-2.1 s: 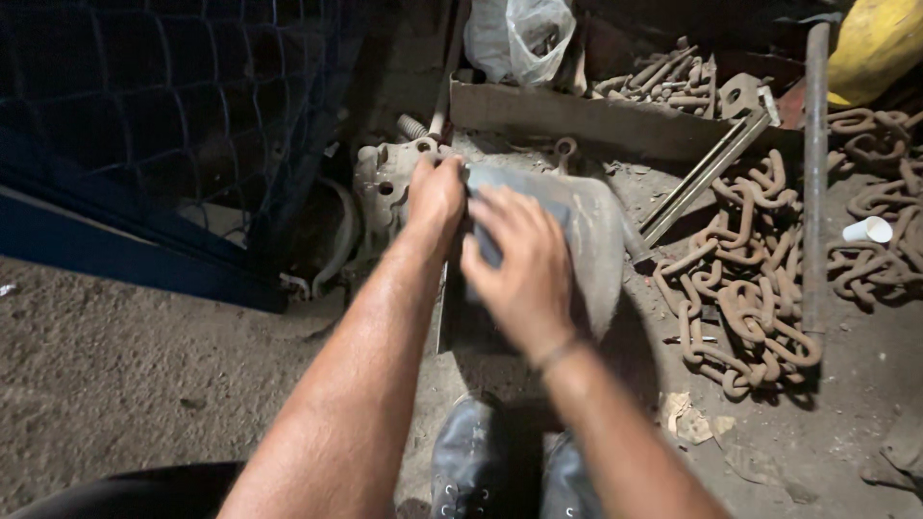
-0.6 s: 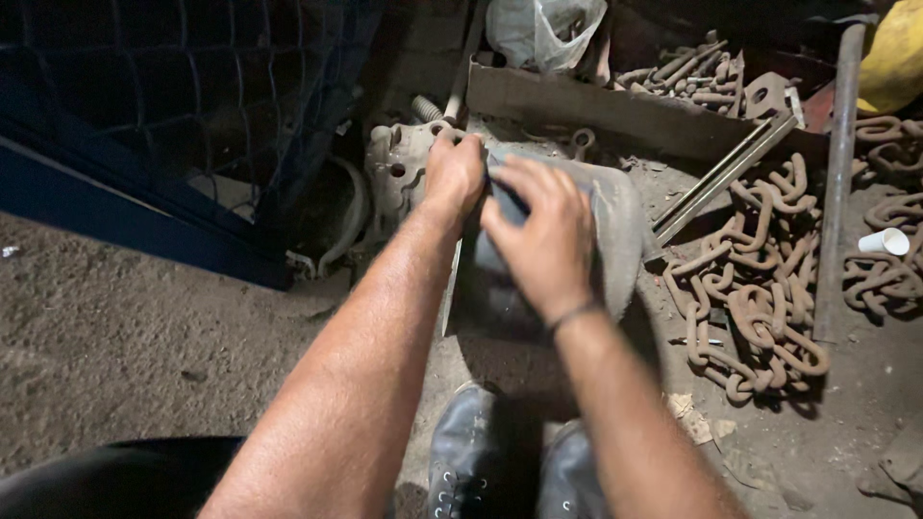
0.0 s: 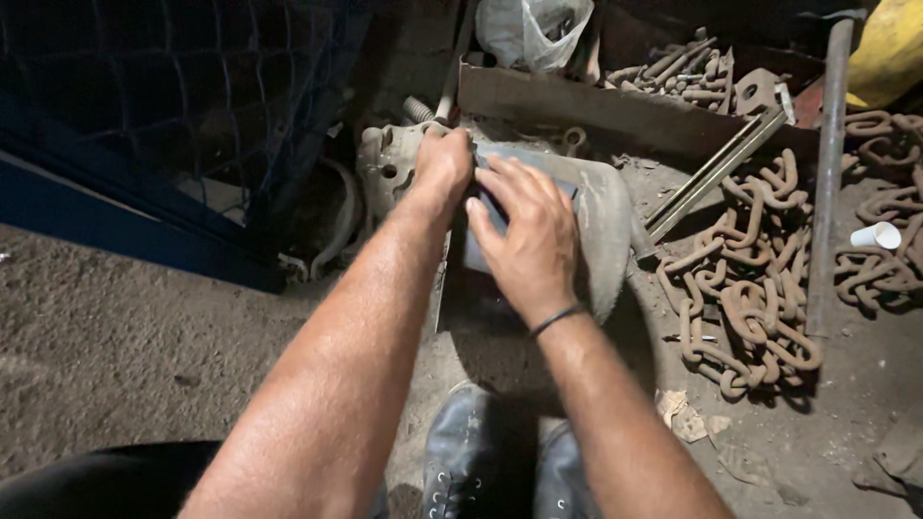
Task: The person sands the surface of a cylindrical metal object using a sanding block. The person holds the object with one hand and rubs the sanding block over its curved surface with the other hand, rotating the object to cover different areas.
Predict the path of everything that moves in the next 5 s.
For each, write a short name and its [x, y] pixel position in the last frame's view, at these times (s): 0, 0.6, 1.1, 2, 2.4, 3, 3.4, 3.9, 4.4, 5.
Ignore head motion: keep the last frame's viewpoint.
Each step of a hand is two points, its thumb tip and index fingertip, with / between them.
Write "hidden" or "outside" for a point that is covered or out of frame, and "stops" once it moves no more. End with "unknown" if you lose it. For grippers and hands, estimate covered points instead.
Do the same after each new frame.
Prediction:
dark sanding block: [525, 211] [501, 267] [512, 193] [514, 217] [515, 277] [516, 276] [515, 247] [510, 210] [517, 194] [513, 211]
right hand: [475, 210]/[484, 179] [451, 282]/[453, 254] [483, 173]/[485, 147] [477, 201]/[480, 177] [468, 284]/[465, 256] [467, 286]/[466, 258] [468, 247]/[471, 220] [470, 193]/[476, 167] [488, 170]/[494, 154] [478, 195]/[485, 172]

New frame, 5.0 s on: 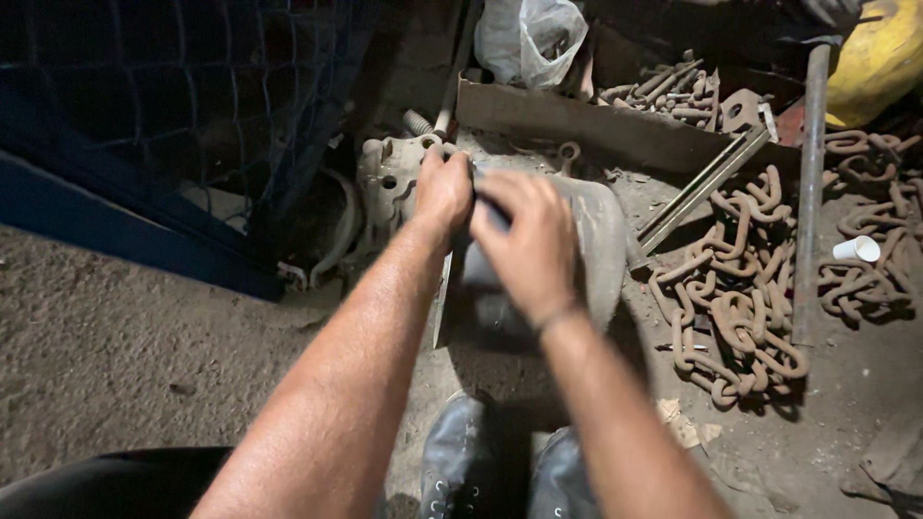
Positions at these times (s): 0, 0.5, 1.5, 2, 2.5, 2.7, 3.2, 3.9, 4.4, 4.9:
dark sanding block: [513, 226] [514, 230] [537, 239] [550, 282] [559, 277] [562, 210] [546, 223] [542, 196] [534, 205] [545, 219]
left hand: [464, 156]/[454, 151] [458, 154]/[446, 148] [464, 159]/[457, 157] [470, 157]/[455, 160] [468, 157]/[469, 157] [473, 168]/[473, 167] [464, 150]/[467, 153] stops
right hand: [479, 210]/[486, 188] [475, 209]/[480, 186] [505, 232]/[513, 208] [521, 261]/[531, 237] [521, 273]/[534, 251] [546, 183]/[553, 174] [530, 197]/[537, 186] [521, 167]/[530, 161] [513, 174]/[521, 165] [519, 199]/[530, 189]

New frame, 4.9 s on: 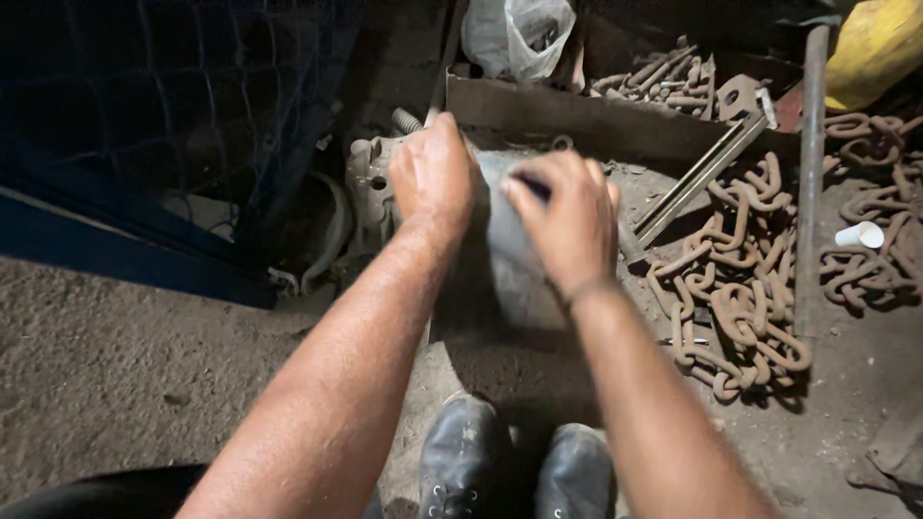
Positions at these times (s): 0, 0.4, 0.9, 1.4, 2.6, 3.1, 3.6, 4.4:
dark sanding block: [534, 211] [541, 271] [545, 259] [559, 201] [601, 221] [613, 199] [599, 179] [605, 265]
left hand: [456, 144]/[451, 142] [454, 130]/[452, 134] [456, 137]/[450, 143] [457, 137]/[446, 141] [453, 132]/[445, 135] [452, 133]/[447, 135] [453, 136]/[446, 129] [453, 125]/[445, 125]
right hand: [506, 190]/[517, 180] [496, 270]/[507, 248] [492, 259]/[494, 229] [513, 176]/[531, 176] [583, 195]/[590, 177] [591, 170]/[595, 150] [579, 160]/[583, 139] [594, 247]/[609, 217]

